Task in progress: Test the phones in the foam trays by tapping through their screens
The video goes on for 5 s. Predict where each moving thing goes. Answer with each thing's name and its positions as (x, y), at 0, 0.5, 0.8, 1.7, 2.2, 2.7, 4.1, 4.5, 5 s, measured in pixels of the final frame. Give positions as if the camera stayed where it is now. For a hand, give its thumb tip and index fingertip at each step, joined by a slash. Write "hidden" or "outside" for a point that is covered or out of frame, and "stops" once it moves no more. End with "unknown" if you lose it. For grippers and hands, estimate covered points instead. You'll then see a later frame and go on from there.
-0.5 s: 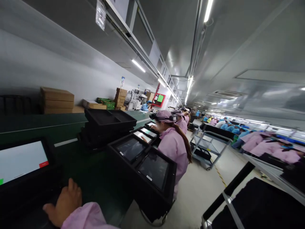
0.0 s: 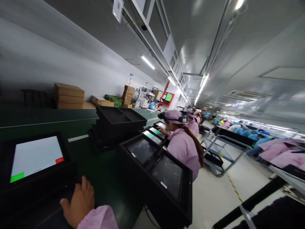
right hand: (60, 198)/(68, 188) (77, 189)/(83, 181) (80, 197)/(83, 189) (87, 207)/(97, 191) (93, 205)/(101, 191) outside/(102, 209) outside outside outside

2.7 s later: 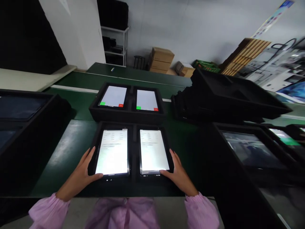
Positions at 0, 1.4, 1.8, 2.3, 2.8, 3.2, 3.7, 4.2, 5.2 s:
left hand: (101, 170)/(93, 147) (103, 162)/(96, 149) (120, 168)/(119, 154) (120, 165)/(119, 152) (118, 165)/(118, 153) (118, 164)/(117, 153) (117, 165)/(117, 156) (92, 129)/(90, 129) (97, 139)/(103, 134)
right hand: (162, 168)/(171, 150) (155, 161)/(159, 151) (155, 158)/(157, 151) (156, 157)/(158, 151) (156, 158)/(158, 151) (154, 159)/(155, 152) (158, 159)/(157, 153) (165, 132)/(165, 132) (158, 137)/(154, 136)

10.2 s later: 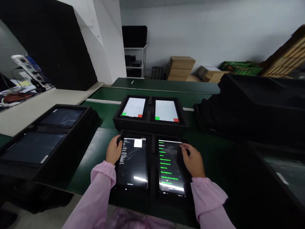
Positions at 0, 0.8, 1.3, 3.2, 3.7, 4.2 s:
right hand: (183, 148)/(181, 145) (184, 146)/(181, 143) (184, 146)/(181, 143) (185, 153)/(184, 150) unknown

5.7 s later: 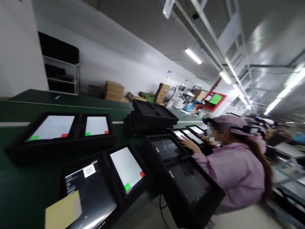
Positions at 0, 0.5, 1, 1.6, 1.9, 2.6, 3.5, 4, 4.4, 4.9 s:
yellow sticker sheet: (63, 212) (63, 212) (63, 212) outside outside (83, 227) (84, 222) stops
black pen: hidden hidden (105, 203) (128, 194) (132, 201) (112, 221) (110, 220) (109, 221) (108, 221) (111, 221)

